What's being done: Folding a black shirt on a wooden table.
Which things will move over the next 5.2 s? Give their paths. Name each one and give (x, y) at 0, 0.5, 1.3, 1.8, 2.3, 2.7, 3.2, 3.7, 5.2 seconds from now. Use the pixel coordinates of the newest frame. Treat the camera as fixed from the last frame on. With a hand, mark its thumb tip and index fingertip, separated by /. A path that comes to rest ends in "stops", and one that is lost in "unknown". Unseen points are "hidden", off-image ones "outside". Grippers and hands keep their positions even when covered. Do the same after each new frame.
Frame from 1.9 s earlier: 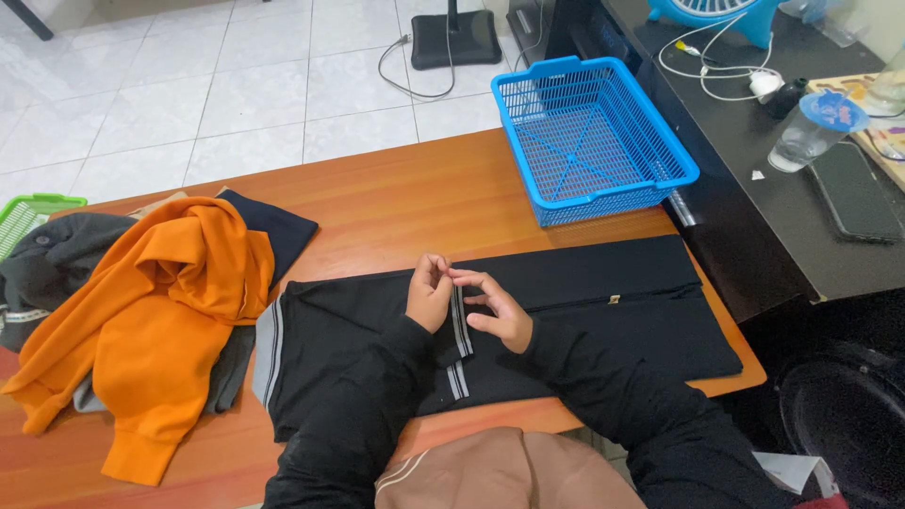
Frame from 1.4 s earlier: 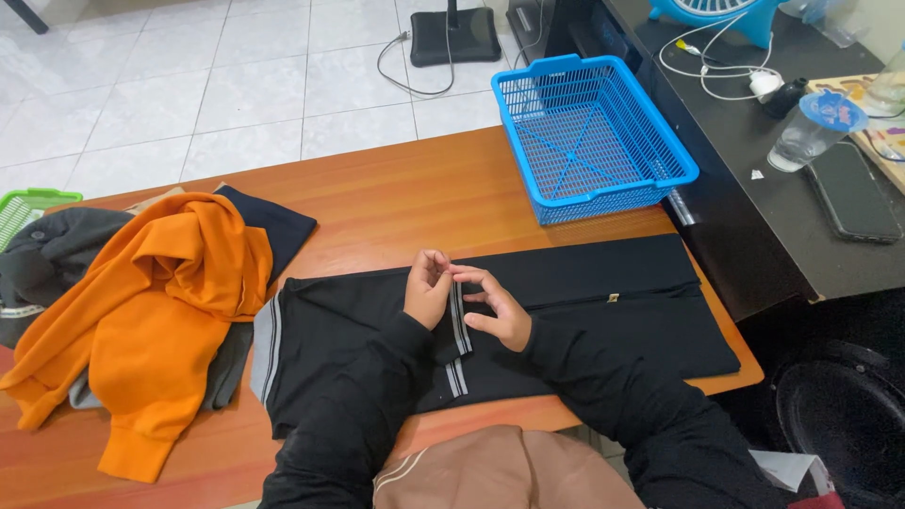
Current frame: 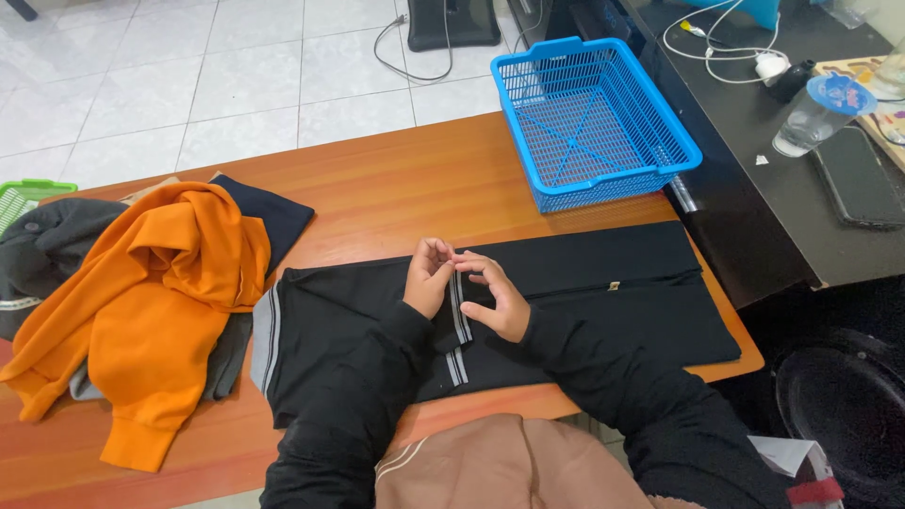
left hand: (452, 262)/(445, 250) (453, 262)/(444, 253) (459, 264)/(448, 258) (458, 267)/(450, 260) (456, 265)/(452, 262) (476, 280)/(473, 264) (474, 279)/(472, 265) (472, 278)/(468, 243) (459, 275)/(469, 250)
right hand: (465, 309)/(458, 268) (466, 308)/(458, 269) (471, 294)/(465, 259) (472, 292)/(463, 260) (470, 292)/(462, 258) (507, 283)/(509, 241) (619, 251)/(658, 225) (476, 279)/(464, 237) (458, 326)/(452, 264)

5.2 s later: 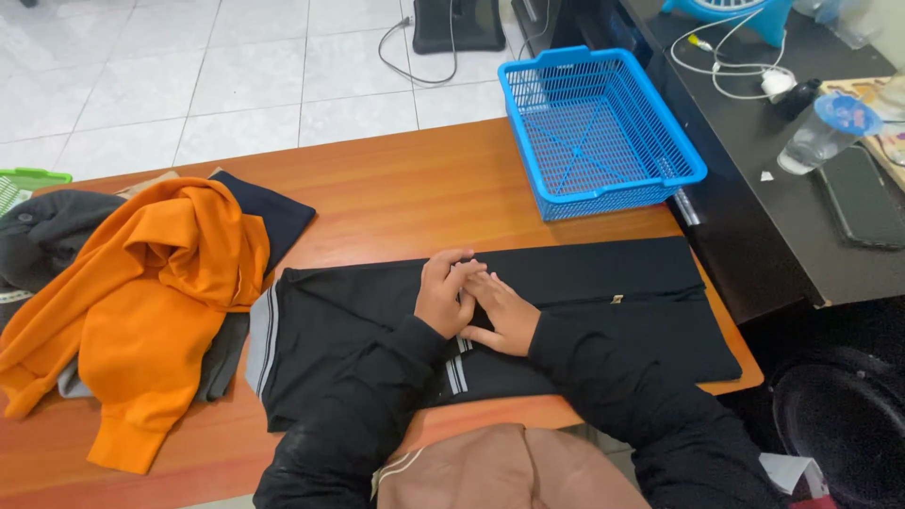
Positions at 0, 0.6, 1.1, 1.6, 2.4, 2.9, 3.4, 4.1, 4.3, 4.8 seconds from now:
left hand: (467, 284)/(479, 259) (470, 276)/(470, 263) (463, 268)/(460, 259) (465, 276)/(463, 268) (471, 279)/(465, 271) stops
right hand: (464, 336)/(460, 273) (475, 320)/(474, 274) stops

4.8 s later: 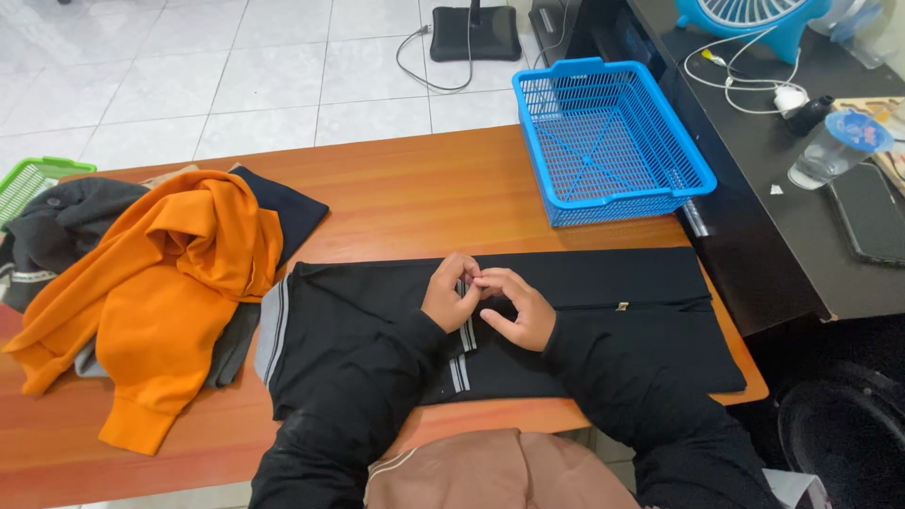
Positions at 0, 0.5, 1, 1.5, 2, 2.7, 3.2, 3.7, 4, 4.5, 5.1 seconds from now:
right hand: (484, 314)/(477, 281) (488, 312)/(480, 285) (488, 312)/(480, 286) (488, 311)/(480, 286) (487, 314)/(479, 288) (487, 311)/(479, 286) (488, 309)/(479, 287) (485, 311)/(478, 284) (485, 310)/(494, 264) (491, 300)/(491, 261) (486, 320)/(478, 281)

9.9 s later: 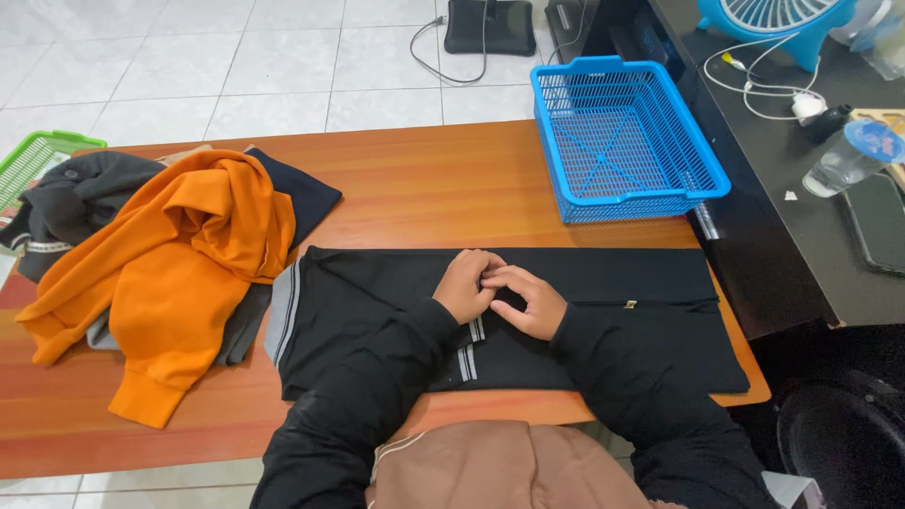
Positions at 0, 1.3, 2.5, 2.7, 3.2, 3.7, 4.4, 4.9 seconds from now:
black polo shirt with grey collar: (508, 320) (508, 320) (503, 311) (500, 307) (480, 284) (503, 228) (448, 224) (448, 228)
left hand: (494, 282)/(499, 267) (489, 290)/(473, 248) (425, 278)/(417, 240) (431, 265)/(432, 228) unknown
right hand: (494, 305)/(486, 282) (543, 282)/(559, 242) (675, 298)/(709, 269) (660, 334)/(699, 283) (484, 301)/(470, 254) (488, 206)/(507, 168) (502, 299)/(491, 267) (511, 352)/(497, 346)

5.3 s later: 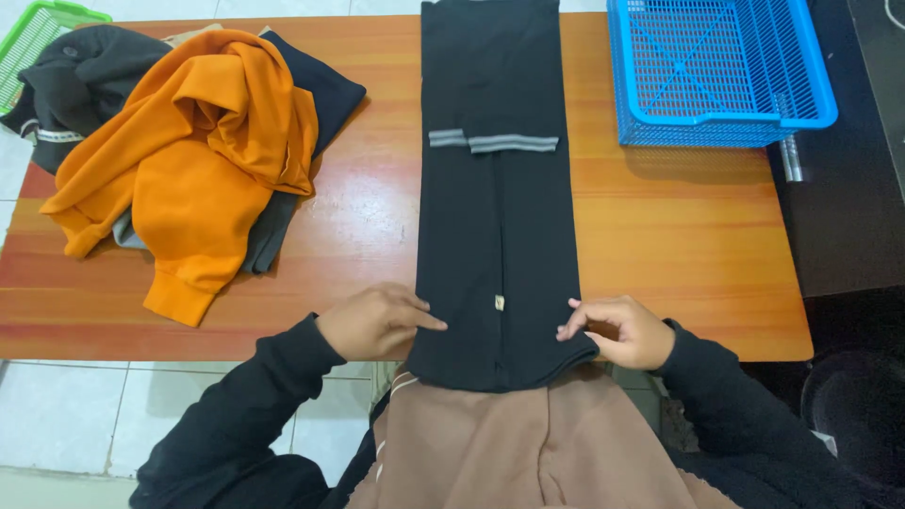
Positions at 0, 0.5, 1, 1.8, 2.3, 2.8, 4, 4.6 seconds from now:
black polo shirt with grey collar: (498, 191) (495, 138) (493, 175) (492, 178) (491, 174) (492, 175) (501, 183) (501, 183)
left hand: (409, 327)/(439, 321) (415, 167)/(450, 172) (418, 249)/(432, 252) (425, 177)/(410, 181) (422, 176)/(410, 171) (420, 176)/(410, 168) (451, 199)/(434, 162) (492, 269)/(497, 221)
right hand: (588, 327)/(569, 328) (606, 148)/(557, 167) (604, 229)/(571, 226) (558, 167)/(563, 165) (556, 161)/(561, 146) (552, 165)/(552, 156) (549, 190)/(547, 174) (508, 271)/(525, 208)

